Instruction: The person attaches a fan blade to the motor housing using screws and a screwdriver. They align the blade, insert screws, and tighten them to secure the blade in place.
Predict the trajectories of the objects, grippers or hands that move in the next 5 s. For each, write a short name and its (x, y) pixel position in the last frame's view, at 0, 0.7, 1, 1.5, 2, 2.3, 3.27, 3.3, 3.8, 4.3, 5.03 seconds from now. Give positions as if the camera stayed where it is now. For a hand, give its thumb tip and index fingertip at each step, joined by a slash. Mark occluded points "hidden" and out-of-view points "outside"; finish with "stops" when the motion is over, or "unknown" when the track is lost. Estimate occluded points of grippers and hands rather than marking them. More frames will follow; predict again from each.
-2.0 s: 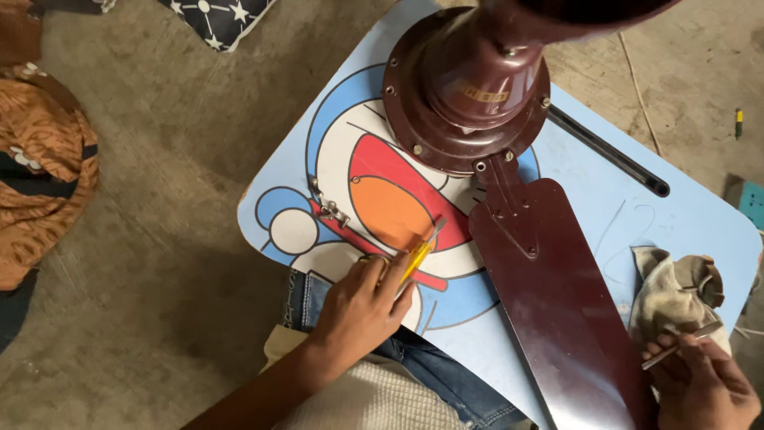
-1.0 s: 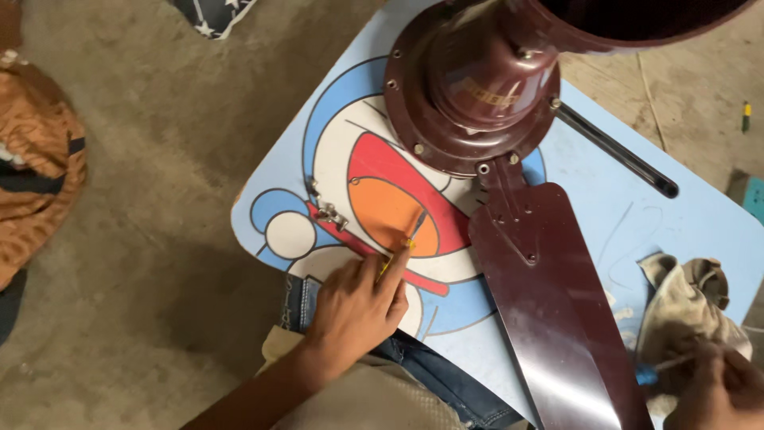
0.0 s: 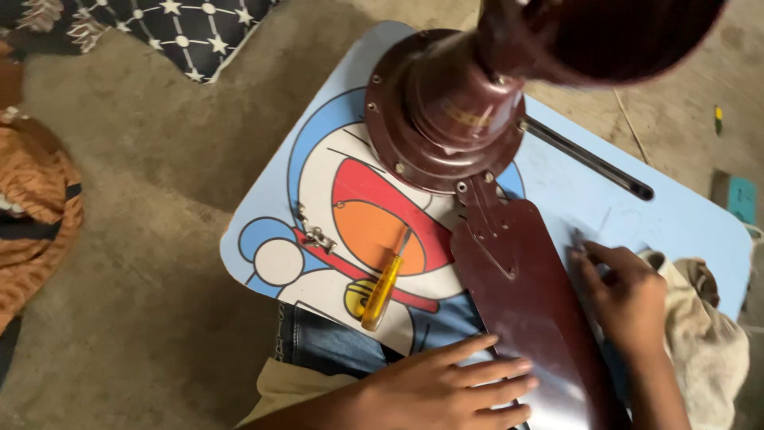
blue-handled screwdriver: (602, 325) (624, 309) (635, 305) (595, 314) stops
small metal screw: hidden hidden (284, 247) (265, 248) (291, 248) (358, 243) (542, 328) (544, 330) (523, 307) (442, 196) (456, 172)
small metal washer: (340, 204) (340, 204) (340, 204) (340, 204) (345, 214) (382, 241) (531, 326) (533, 329) (527, 314) hidden hidden
maroon fan blade: (528, 311) (519, 282) (519, 282) (519, 282) (519, 282) (519, 282) (519, 282) (519, 282) (519, 282) (540, 311) (549, 326)
left hand: (493, 420)/(523, 402) (301, 258)/(283, 228) (290, 257)/(281, 244) (258, 263)/(258, 246) (291, 263)/(288, 249) (349, 257)/(350, 238) (527, 333)/(523, 317) (527, 334)/(524, 319) (508, 320)/(520, 289) (427, 199)/(440, 180) (436, 192)/(459, 170)
right hand: (579, 261)/(588, 246) (611, 251)/(616, 252) (622, 245)/(621, 251) (504, 258)/(497, 238) (339, 233)/(329, 218) (376, 244)/(374, 236) (559, 350)/(579, 323) (559, 350)/(579, 323) (535, 318)/(541, 307) (435, 318)/(459, 245) (448, 303)/(464, 247)

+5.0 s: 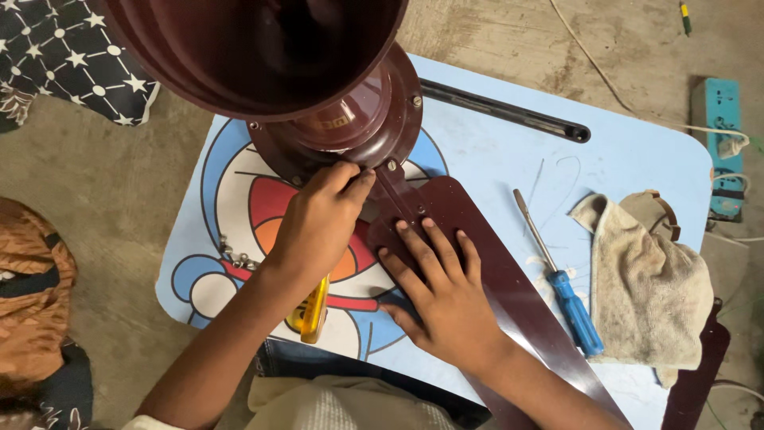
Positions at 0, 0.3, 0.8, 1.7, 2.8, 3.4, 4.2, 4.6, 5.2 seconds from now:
small metal screw: (365, 172) (368, 176) (369, 176) (372, 177) (361, 190) (352, 178) (341, 178) (344, 201) (343, 208)
maroon fan blade: (507, 305) (507, 304) (507, 297) (503, 299) (460, 316) (457, 313) (447, 310) (450, 317) (450, 317)
left hand: (351, 198)/(368, 169) (348, 198)/(370, 174) (358, 188)/(377, 172) (358, 197)/(378, 169) (357, 190)/(357, 175) (343, 180)/(348, 163) (335, 184)/(339, 168) (332, 206)/(342, 188) (335, 216)/(343, 195)
right hand: (383, 309)/(385, 251) (385, 307)/(387, 250) (386, 305)/(387, 248) (385, 304)/(386, 249) (389, 188)/(371, 160) (386, 195)/(368, 177) (368, 180)/(364, 165) (358, 197)/(350, 182) (356, 217)/(347, 188)

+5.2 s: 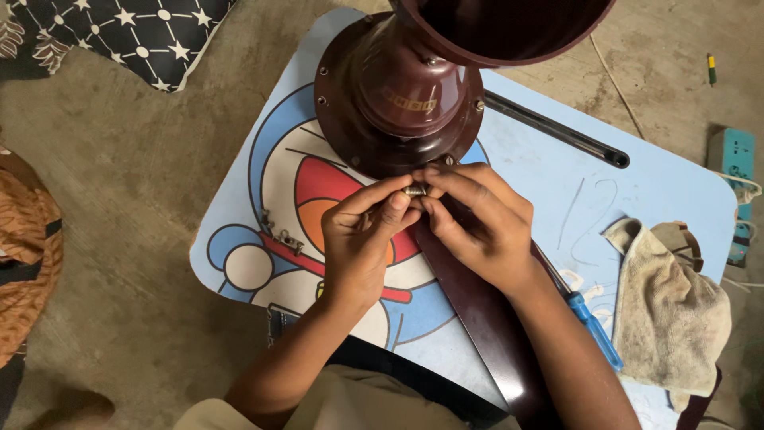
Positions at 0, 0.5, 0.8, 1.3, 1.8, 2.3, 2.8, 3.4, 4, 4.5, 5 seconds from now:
small metal screw: (414, 190) (430, 189) (447, 192) (453, 181) (464, 195) (476, 211) (446, 193) (431, 191) hidden hidden hidden
maroon fan blade: (495, 317) (495, 317) (495, 317) (495, 317) (495, 317) (495, 317) (495, 317) (495, 317) (488, 291) (494, 286) (501, 286)
left hand: (401, 197)/(408, 178) (419, 196)/(430, 177) (433, 198)/(445, 183) (439, 191)/(448, 172) (449, 203)/(462, 182) (453, 219)/(462, 198) (431, 198)/(449, 182) (418, 200)/(423, 174) (393, 166)/(397, 162) (392, 166)/(395, 167) (402, 152)/(426, 143)
right hand: (428, 199)/(433, 168) (434, 208)/(443, 177) (443, 214)/(444, 182) (463, 208)/(463, 191) (477, 202)/(479, 188) (482, 218)/(494, 200) (452, 202)/(450, 178) (455, 193)/(451, 178) (480, 174)/(474, 167) (474, 173)/(469, 164) (473, 174)/(468, 162)

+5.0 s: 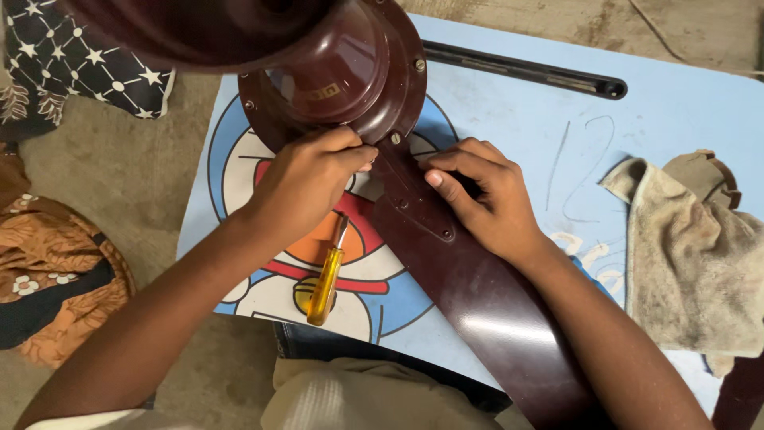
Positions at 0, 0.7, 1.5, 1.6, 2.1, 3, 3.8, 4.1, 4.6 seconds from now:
small metal screw: hidden (371, 152) (364, 159) (367, 159) (365, 166) (386, 183) (403, 217) (395, 235) (364, 161)
maroon fan blade: (483, 299) (482, 290) (479, 291) (479, 290) (481, 292) (482, 296) (466, 307) (466, 307) (467, 299)
left hand: (350, 167)/(373, 150) (361, 164)/(378, 143) (354, 167)/(361, 137) (362, 170)/(364, 145) (358, 174)/(367, 151) (377, 191)/(378, 173) (385, 222)/(402, 209) (380, 225)/(399, 220) (358, 159)/(357, 146)
right hand: (431, 175)/(425, 161) (423, 179)/(419, 163) (422, 182)/(419, 167) (421, 182)/(418, 166) (421, 180)/(417, 166) (417, 193)/(414, 169) (410, 227)/(407, 205) (407, 233)/(402, 215) (440, 176)/(440, 159)

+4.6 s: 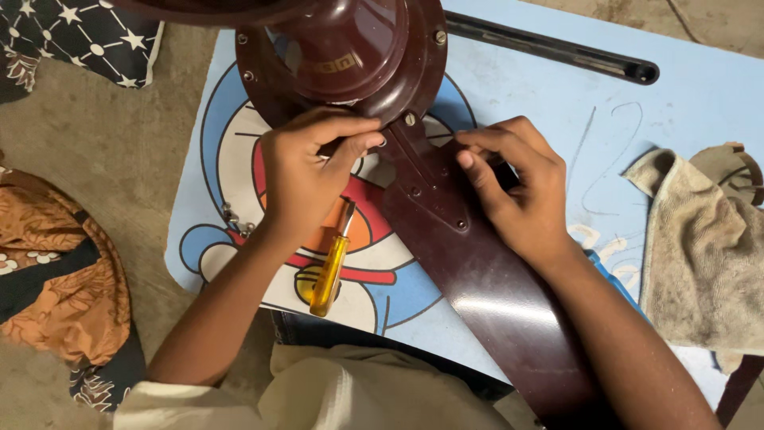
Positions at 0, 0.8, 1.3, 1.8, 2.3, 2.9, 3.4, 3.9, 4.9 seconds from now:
blue-handled screwdriver: (599, 266) (599, 266) (599, 266) (599, 266) (599, 266) (586, 268) (575, 269) (495, 218) (466, 198)
small metal screw: (381, 140) hidden hidden hidden (388, 146) (383, 146) (360, 149) (367, 157) (416, 199)
maroon fan blade: (492, 289) (507, 315) (508, 318) (508, 320) (508, 320) (508, 287) stops
left hand: (374, 137)/(372, 123) (382, 145)/(393, 137) (370, 147)/(396, 133) (372, 146)/(391, 136) (371, 150)/(387, 138) (380, 151)/(379, 127) (371, 166)/(356, 125) (376, 167)/(363, 132) (401, 207)/(408, 187)
right hand: (464, 155)/(464, 137) (399, 255)/(428, 150) (410, 257)/(425, 158) (411, 256)/(426, 158) (413, 253)/(427, 157) (495, 252)/(536, 178) (591, 293)/(602, 260) (521, 239)/(532, 211) (418, 206)/(422, 190)

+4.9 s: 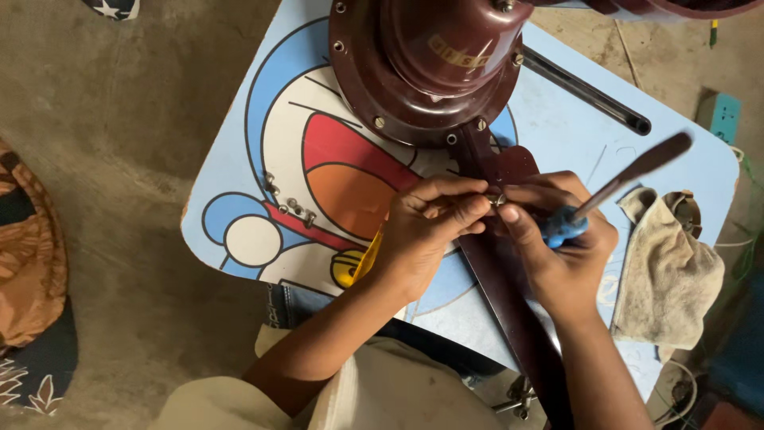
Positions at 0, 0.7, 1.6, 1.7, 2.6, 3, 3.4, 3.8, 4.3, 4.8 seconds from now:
blue-handled screwdriver: (584, 211) (535, 217) (653, 195) (655, 191) (649, 185) (615, 196) (526, 192) (540, 186) (547, 184) (538, 180)
small metal screw: (495, 199) (489, 228) hidden hidden (468, 138) (457, 139) (451, 140) stops
left hand: (475, 204)/(480, 186) (476, 227)/(488, 206) (440, 140)/(466, 122) (444, 138)/(465, 120) (456, 144)/(479, 130) (455, 151)/(461, 117) (452, 155)/(456, 112) (451, 147)/(447, 111) stops
right hand: (504, 208)/(508, 193) (486, 234)/(498, 219) (629, 199)/(592, 200) (631, 198)/(592, 198) (645, 194)/(593, 193) (594, 208)/(575, 198) (529, 211)/(536, 179) (566, 211)/(552, 178) (574, 218)/(562, 173) (576, 223)/(553, 180)

